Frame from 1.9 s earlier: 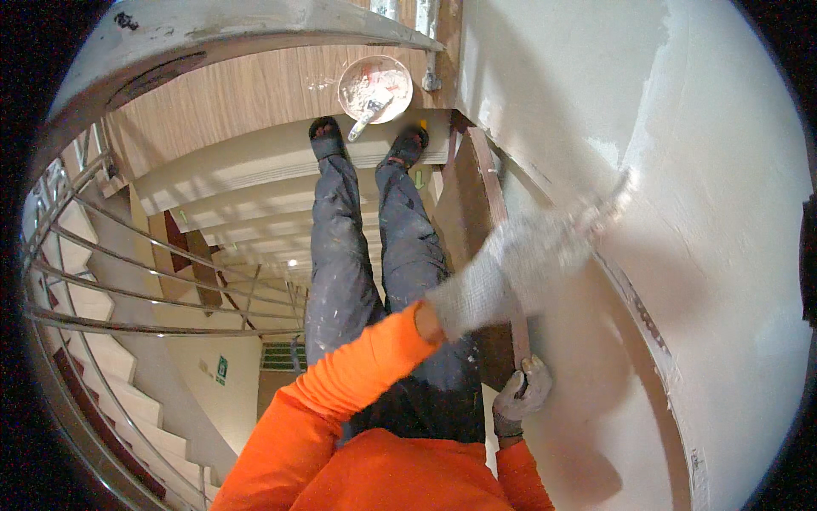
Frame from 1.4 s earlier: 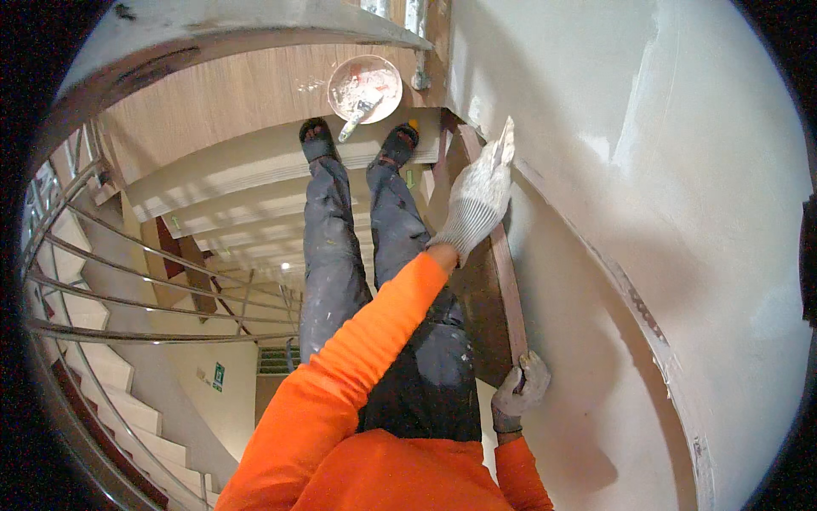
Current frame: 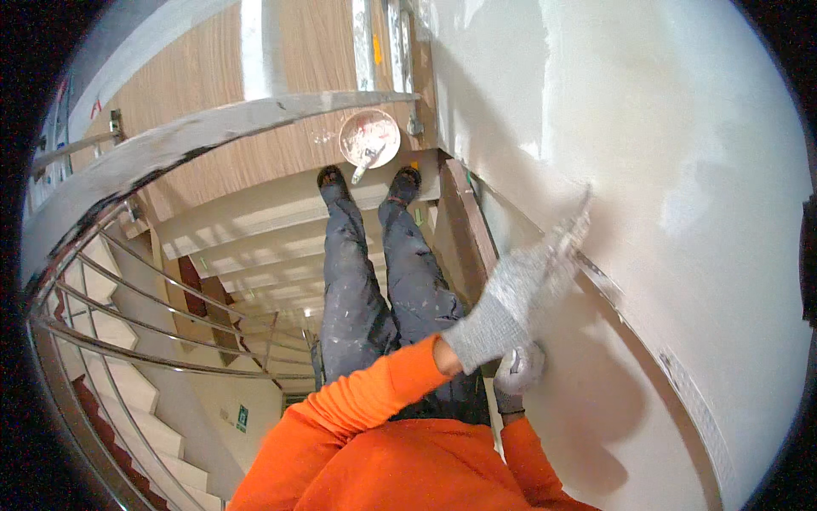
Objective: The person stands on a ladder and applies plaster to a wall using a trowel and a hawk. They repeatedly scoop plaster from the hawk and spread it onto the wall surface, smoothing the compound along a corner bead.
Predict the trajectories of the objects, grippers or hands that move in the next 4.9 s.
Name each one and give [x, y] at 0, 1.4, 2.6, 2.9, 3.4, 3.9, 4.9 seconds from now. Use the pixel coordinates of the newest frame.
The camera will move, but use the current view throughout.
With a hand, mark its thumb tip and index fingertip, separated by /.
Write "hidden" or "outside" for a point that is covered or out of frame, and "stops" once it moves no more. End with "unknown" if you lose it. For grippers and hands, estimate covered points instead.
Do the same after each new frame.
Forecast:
red plaster-covered scraper: [574, 227] [511, 204] [572, 270] [520, 269] [580, 265] [637, 398] [538, 218]
left hand: [549, 292]/[564, 243] [507, 194]/[511, 183] [588, 310]/[575, 272] [538, 313]/[539, 282] [568, 286]/[573, 272] [578, 413]/[596, 383] [540, 248]/[541, 204]

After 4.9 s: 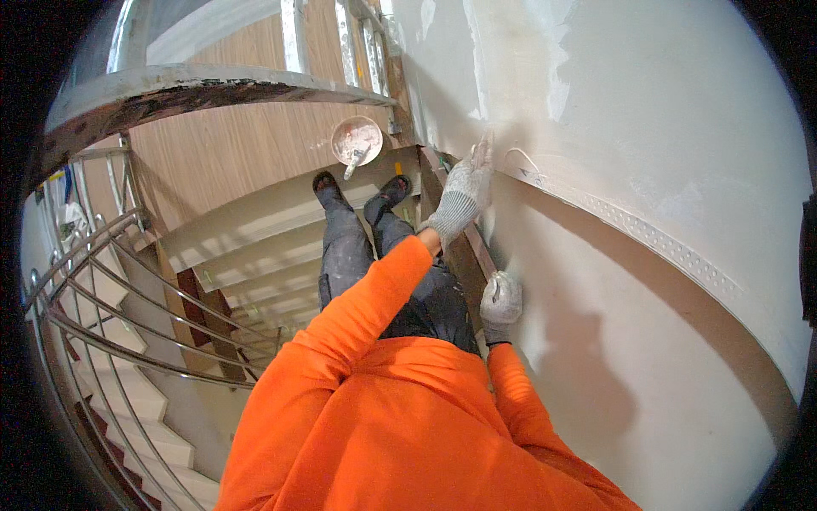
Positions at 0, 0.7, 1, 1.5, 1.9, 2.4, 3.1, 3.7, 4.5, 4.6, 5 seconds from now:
red plaster-covered scraper: [484, 156] [540, 180] [565, 191] [484, 164] [539, 187] [719, 328] hidden hidden hidden hidden hidden
left hand: [489, 177]/[486, 148] [542, 217]/[529, 176] [567, 249]/[556, 200] [487, 178]/[485, 160] [542, 200]/[542, 195] [692, 345]/[726, 325] unknown
right hand: [496, 281]/[499, 276] [494, 286]/[499, 282] [496, 288]/[501, 284] [494, 282]/[497, 277] [494, 283]/[497, 280] [491, 279]/[494, 277] [540, 303]/[544, 281] unknown

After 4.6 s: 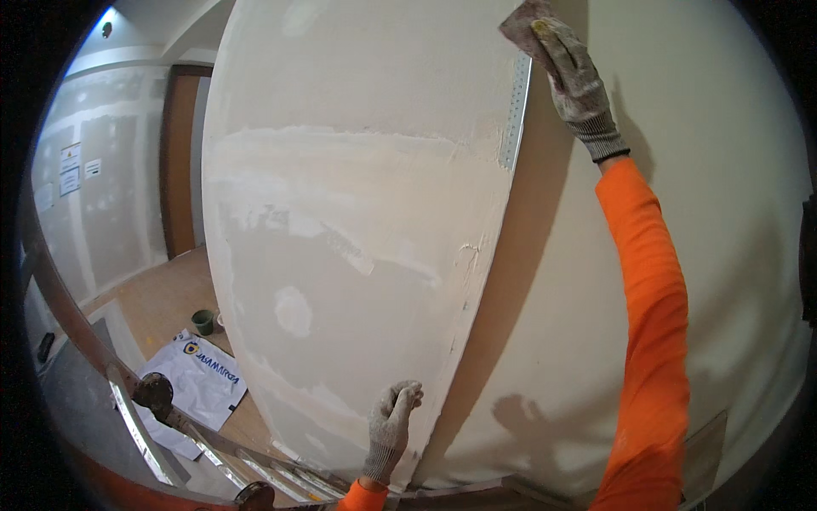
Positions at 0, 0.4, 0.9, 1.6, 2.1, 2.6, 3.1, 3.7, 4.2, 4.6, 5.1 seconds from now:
red plaster-covered scraper: [529, 28] [517, 54] [537, 79] [528, 26] [471, 154] [531, 8] outside [492, 140] [456, 203] [504, 154] [529, 215]
left hand: [406, 389]/[416, 386] [388, 406]/[398, 405] [364, 427]/[377, 427] [363, 460]/[376, 459] [369, 463]/[382, 462] [365, 460]/[378, 460] [370, 459]/[381, 457] [373, 464]/[386, 463] [344, 488]/[353, 487] [354, 478]/[363, 479] [364, 480]/[373, 482]
right hand: [549, 66]/[542, 30] [546, 69]/[527, 36] [569, 120]/[549, 91] [551, 43]/[538, 24] [491, 168]/[488, 145] [519, 17]/[511, 3] outside [490, 170]/[476, 147] [474, 246]/[435, 213] [543, 210]/[517, 168] [555, 255]/[532, 209]

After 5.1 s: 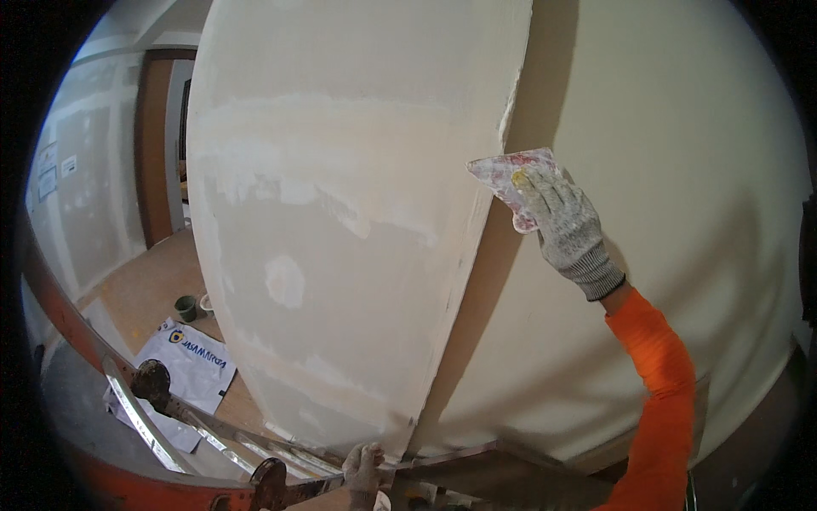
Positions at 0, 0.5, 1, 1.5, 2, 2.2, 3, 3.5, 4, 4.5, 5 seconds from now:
red plaster-covered scraper: [520, 181] outside [495, 170] [508, 87] [518, 53] [500, 131] [428, 368] [558, 196] [518, 167] [498, 193] [501, 278]
left hand: [368, 449]/[377, 449] [375, 441]/[391, 442] [386, 450]/[400, 448] [377, 458]/[389, 459] [373, 463]/[387, 469] [372, 459]/[384, 460] [377, 477]/[383, 473] [359, 477]/[369, 477] [372, 478]/[380, 476] [372, 472]/[380, 474] [394, 479]/[401, 478]
right hand: [543, 218]/[523, 176] outside [503, 204]/[488, 167] [514, 119]/[493, 81] [523, 62]/[511, 47] outside [432, 381]/[425, 359] [590, 211]/[581, 196] [507, 201]/[526, 176] [488, 234]/[499, 237] [508, 304]/[510, 297]

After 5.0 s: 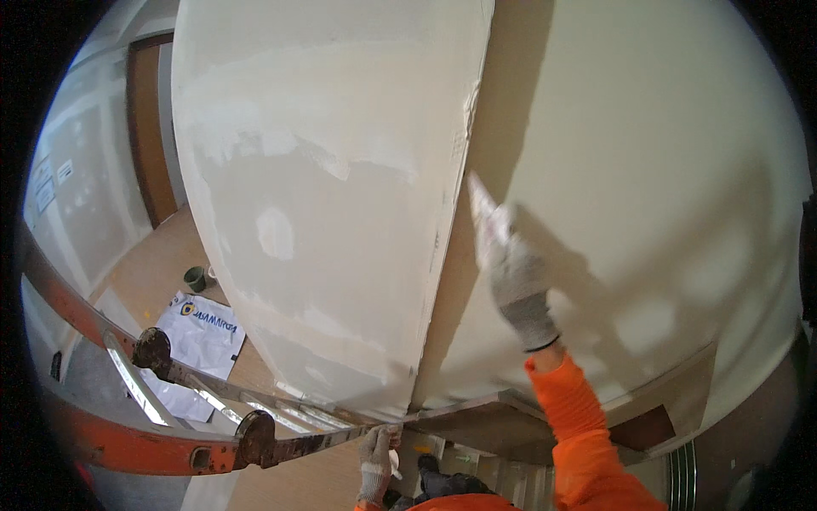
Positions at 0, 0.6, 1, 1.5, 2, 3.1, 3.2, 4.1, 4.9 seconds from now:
red plaster-covered scraper: [484, 215] [469, 136] [455, 78] [415, 336] hidden hidden hidden [456, 274] [436, 390]
left hand: [385, 431]/[393, 430] [368, 425]/[379, 426] [386, 416]/[396, 417] [381, 440]/[388, 440] [380, 428]/[388, 426] [352, 433]/[363, 435] [352, 433]/[364, 434] [372, 430]/[383, 433] [367, 454]/[376, 457]
right hand: [492, 242]/[495, 235] outside [476, 101]/[466, 75] [433, 345]/[430, 332] outside outside outside [470, 293]/[460, 274] [445, 393]/[441, 391]

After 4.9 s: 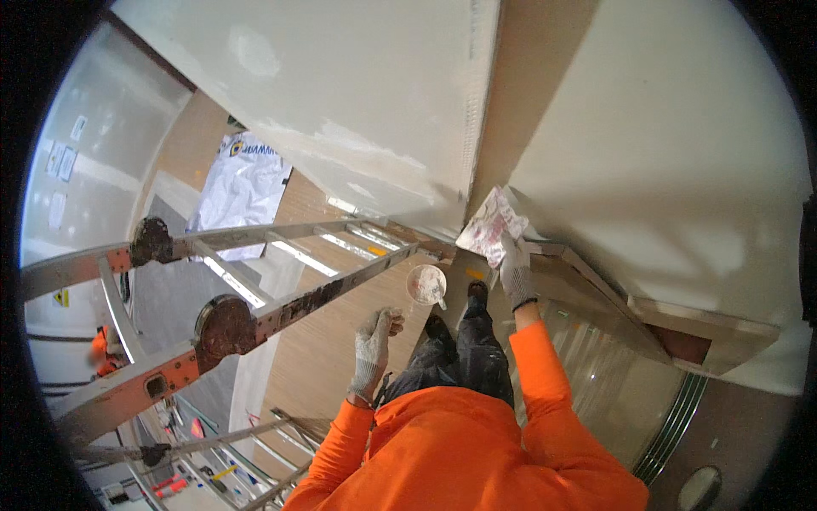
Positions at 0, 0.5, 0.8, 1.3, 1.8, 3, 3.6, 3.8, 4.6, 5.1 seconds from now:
red plaster-covered scraper: [493, 226] [483, 214] [509, 169] outside outside [456, 156] outside [467, 68] hidden [453, 226]
left hand: [385, 312]/[398, 313] [371, 329]/[383, 329] [373, 309]/[387, 308] [397, 285]/[412, 288] [402, 297]/[414, 294] [406, 307]/[419, 305] [410, 279]/[424, 275] [421, 285]/[435, 282] [409, 298]/[421, 293] [396, 333]/[407, 332]
right hand: [503, 234]/[498, 228] [495, 217]/[491, 210] [526, 184]/[523, 168] [623, 59]/[617, 5] [518, 55]/[467, 5] [450, 182]/[440, 158] outside [470, 106]/[453, 62] unknown

